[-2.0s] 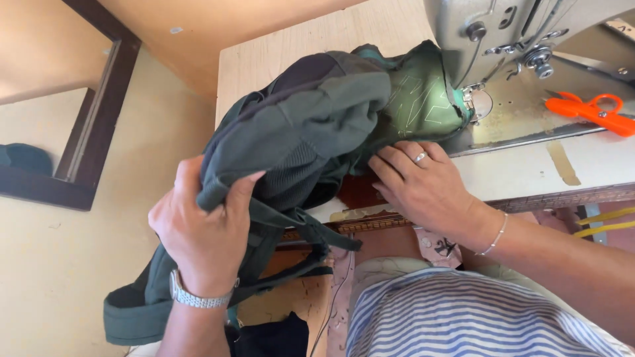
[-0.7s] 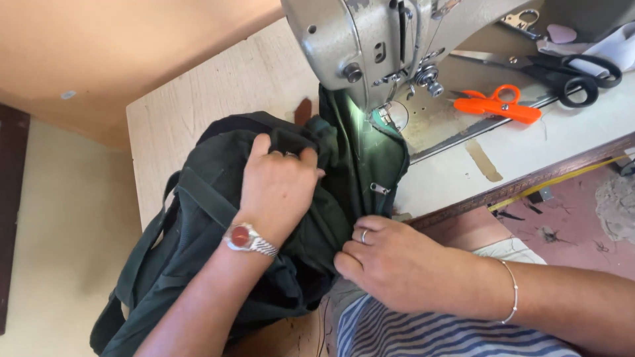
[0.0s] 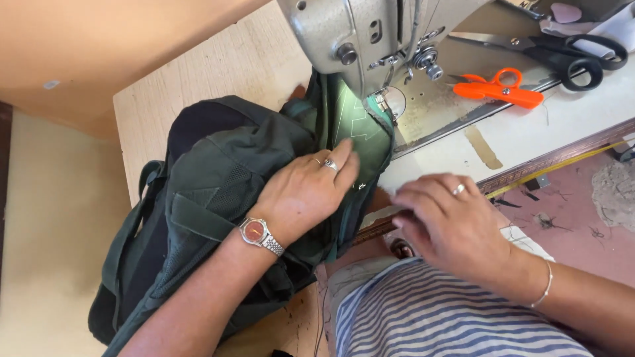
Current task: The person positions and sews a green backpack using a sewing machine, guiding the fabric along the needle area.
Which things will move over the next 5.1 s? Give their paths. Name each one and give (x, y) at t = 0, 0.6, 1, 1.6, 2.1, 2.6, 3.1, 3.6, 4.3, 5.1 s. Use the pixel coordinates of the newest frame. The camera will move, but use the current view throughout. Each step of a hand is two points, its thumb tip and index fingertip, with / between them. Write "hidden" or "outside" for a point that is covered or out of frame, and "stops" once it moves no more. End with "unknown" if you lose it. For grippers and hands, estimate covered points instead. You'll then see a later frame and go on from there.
dark green Nike backpack: (226, 196) (225, 200) (223, 196) (214, 201) (202, 203) (208, 204) (205, 205) (204, 205) (206, 204) (199, 203)
left hand: (331, 172)/(349, 165) (352, 175)/(344, 194) (360, 181)/(369, 167) (344, 179)/(353, 171) (335, 187)/(356, 183) (370, 196)/(353, 187) (370, 203)/(356, 202) (367, 184)/(355, 187) (372, 186)/(358, 186) (362, 161)/(369, 150)
right hand: (395, 220)/(395, 204) (378, 203)/(377, 186) (374, 208)/(379, 190) (400, 128)/(395, 122) (399, 129)/(397, 125) (404, 129)/(394, 124) (402, 127)/(399, 120) (387, 157)/(389, 152) (388, 168)/(385, 151) (382, 175)/(383, 171)

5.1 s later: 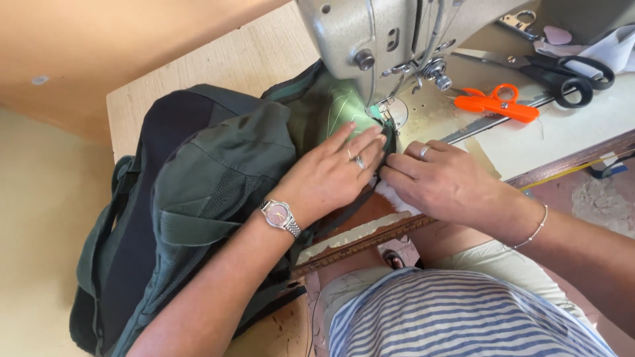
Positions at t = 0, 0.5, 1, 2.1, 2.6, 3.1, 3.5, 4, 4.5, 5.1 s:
dark green Nike backpack: (203, 203) (206, 199) (204, 190) (206, 188) (204, 191) (201, 204) stops
left hand: (370, 167)/(377, 156) (358, 155)/(373, 146) (367, 149)/(373, 142) (393, 172)/(392, 159) (386, 172)/(396, 162) (390, 174)/(396, 161) (396, 171)/(399, 162) (397, 178)/(397, 153) (399, 181)/(401, 152) (401, 178)/(395, 154)
right hand: (389, 181)/(389, 177) (397, 175)/(394, 174) (405, 169)/(401, 172) (410, 172)/(402, 174) (419, 169)/(413, 160) (401, 142)/(409, 145) (395, 153)/(398, 150) (410, 155)/(404, 147) (395, 139)/(396, 134) (401, 126)/(390, 119)

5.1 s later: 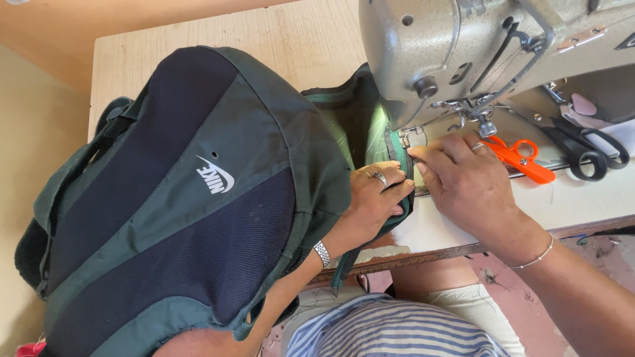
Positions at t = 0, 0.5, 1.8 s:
dark green Nike backpack: (192, 196) (194, 196) (206, 209)
left hand: (407, 212)/(407, 185) (414, 183)/(400, 185) (394, 200)/(412, 173)
right hand: (426, 161)/(416, 151) (438, 160)/(417, 157) (437, 176)/(417, 165)

